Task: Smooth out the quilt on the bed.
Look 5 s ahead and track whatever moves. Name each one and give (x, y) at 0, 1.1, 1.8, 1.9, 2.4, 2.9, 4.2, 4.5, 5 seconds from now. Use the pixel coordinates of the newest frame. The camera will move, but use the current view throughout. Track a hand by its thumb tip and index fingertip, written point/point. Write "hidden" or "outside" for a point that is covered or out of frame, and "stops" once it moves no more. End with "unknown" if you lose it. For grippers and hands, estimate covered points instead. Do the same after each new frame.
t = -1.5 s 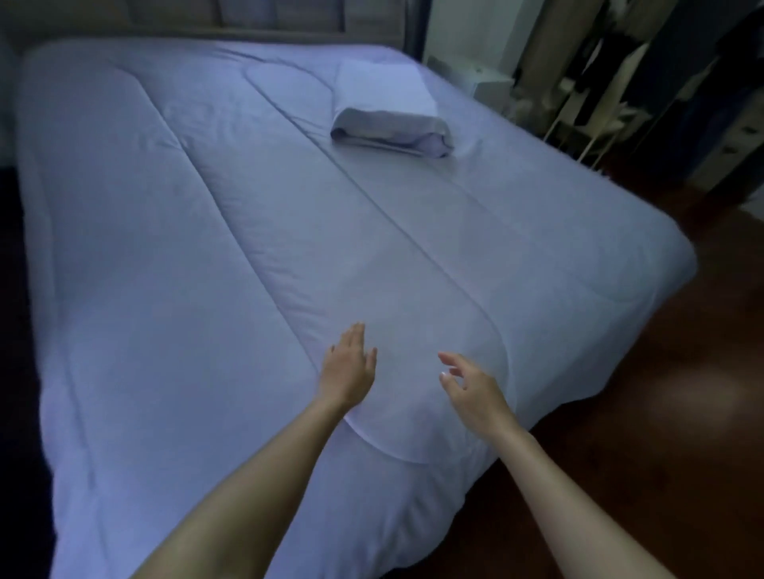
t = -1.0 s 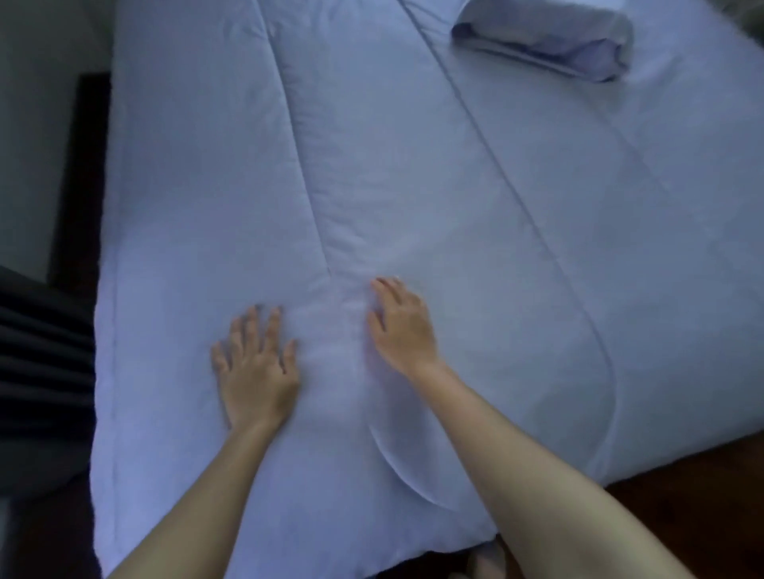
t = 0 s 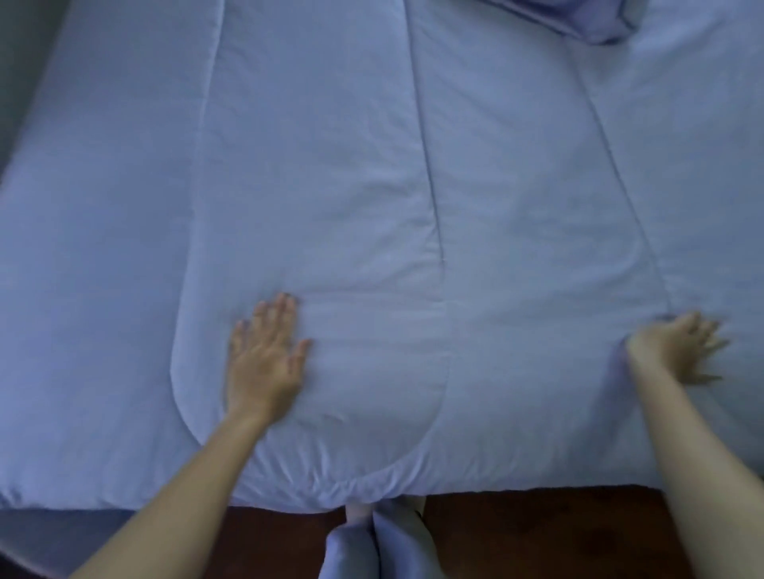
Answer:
lavender quilt: (382, 239) (608, 230) (601, 243) (610, 240) (645, 222) (702, 225) (570, 183) stops
left hand: (301, 342)/(284, 304) (587, 317)/(553, 281) (586, 316)/(551, 280) (584, 316)/(550, 281) outside/(758, 304) outside outside outside outside
right hand: (666, 322)/(692, 311) outside outside outside outside outside outside outside outside

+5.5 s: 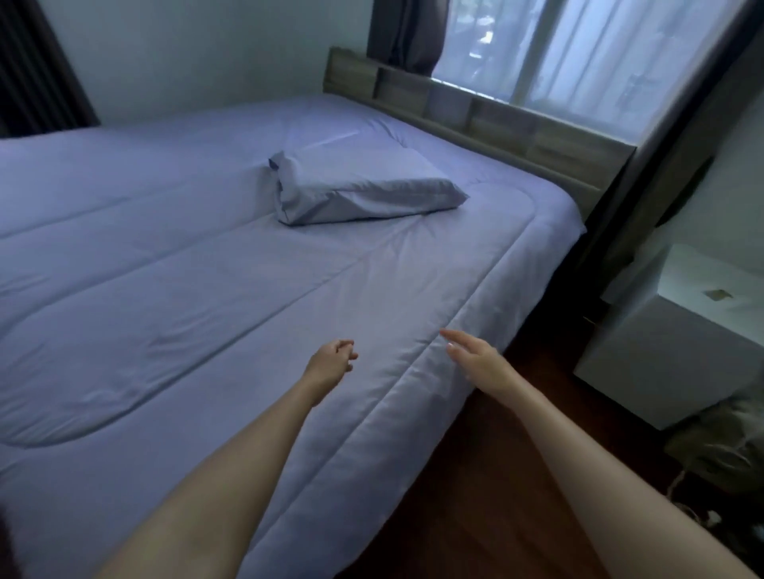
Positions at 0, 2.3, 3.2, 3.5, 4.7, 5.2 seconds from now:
lavender quilt: (239, 275) (371, 293) (389, 257) (407, 242) (507, 189) (508, 182)
left hand: (346, 347)/(350, 345) (319, 377)/(293, 382) (376, 298)/(357, 304) (428, 255)/(407, 255) (514, 217)/(493, 215) (516, 213)/(498, 213)
right hand: (446, 341)/(438, 327) (423, 308)/(408, 297) (430, 260)/(415, 254) (482, 227)/(477, 219) (567, 204)/(576, 215) (579, 207)/(581, 212)

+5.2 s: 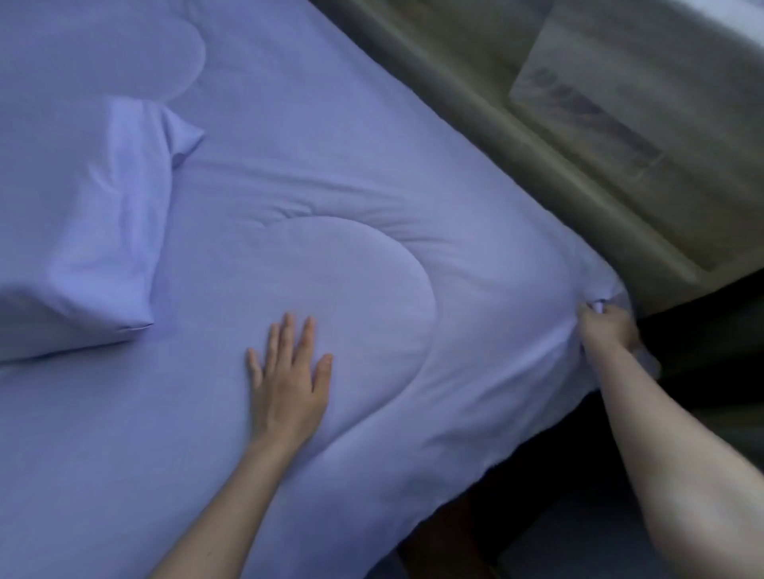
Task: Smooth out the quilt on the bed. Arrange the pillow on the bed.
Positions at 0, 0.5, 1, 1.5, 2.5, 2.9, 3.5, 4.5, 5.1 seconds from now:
lavender quilt: (275, 275) (192, 349) outside stops
lavender pillow: (78, 227) (78, 227) outside outside outside outside outside stops
left hand: (312, 359)/(289, 329) (84, 428)/(59, 400) outside outside outside outside outside outside outside
right hand: (587, 303)/(593, 312) (171, 356)/(170, 322) (103, 228)/(176, 246) outside/(35, 323) (77, 390)/(173, 357) (21, 507)/(124, 435) outside outside outside

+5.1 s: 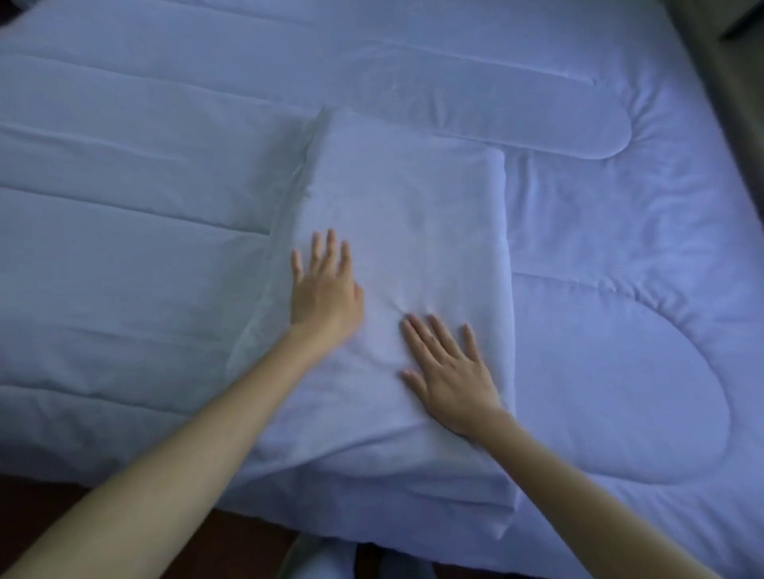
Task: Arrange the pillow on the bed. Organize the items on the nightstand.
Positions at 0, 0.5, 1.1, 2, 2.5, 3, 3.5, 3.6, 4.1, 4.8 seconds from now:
lavender pillow: (388, 310) (388, 310) (388, 310) (388, 310) (390, 325) (512, 291) outside outside outside outside
left hand: (353, 280)/(339, 243) (320, 268)/(311, 236) (423, 207)/(424, 176) (329, 332)/(316, 299) (310, 328)/(275, 308) (436, 319)/(411, 319) outside outside outside outside
right hand: (409, 359)/(422, 315) (439, 347)/(458, 310) (439, 298)/(462, 272) (387, 351)/(395, 316) (474, 349)/(494, 343) (656, 299)/(649, 270) outside outside outside outside

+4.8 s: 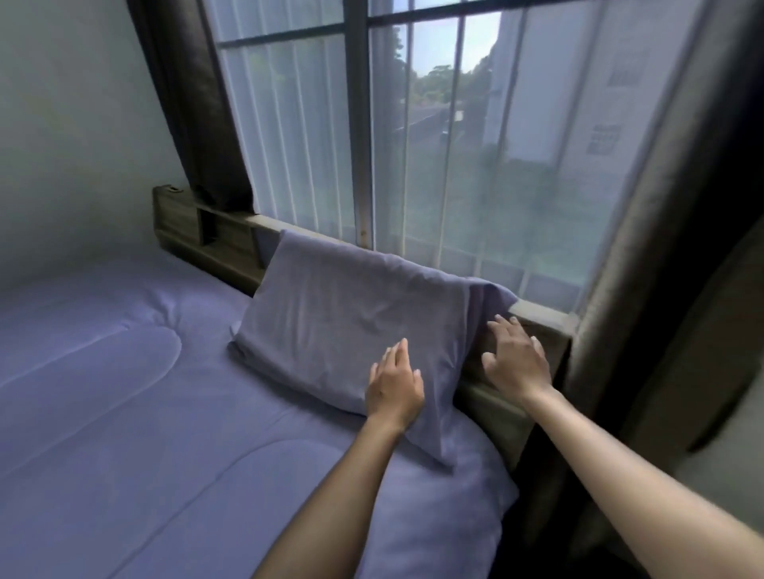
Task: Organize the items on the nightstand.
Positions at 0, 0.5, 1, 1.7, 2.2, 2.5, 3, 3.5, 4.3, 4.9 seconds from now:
left hand: (417, 369)/(401, 340) (674, 549)/(671, 489) outside outside outside outside outside outside outside outside
right hand: (489, 355)/(491, 319) outside outside outside outside outside outside outside outside outside

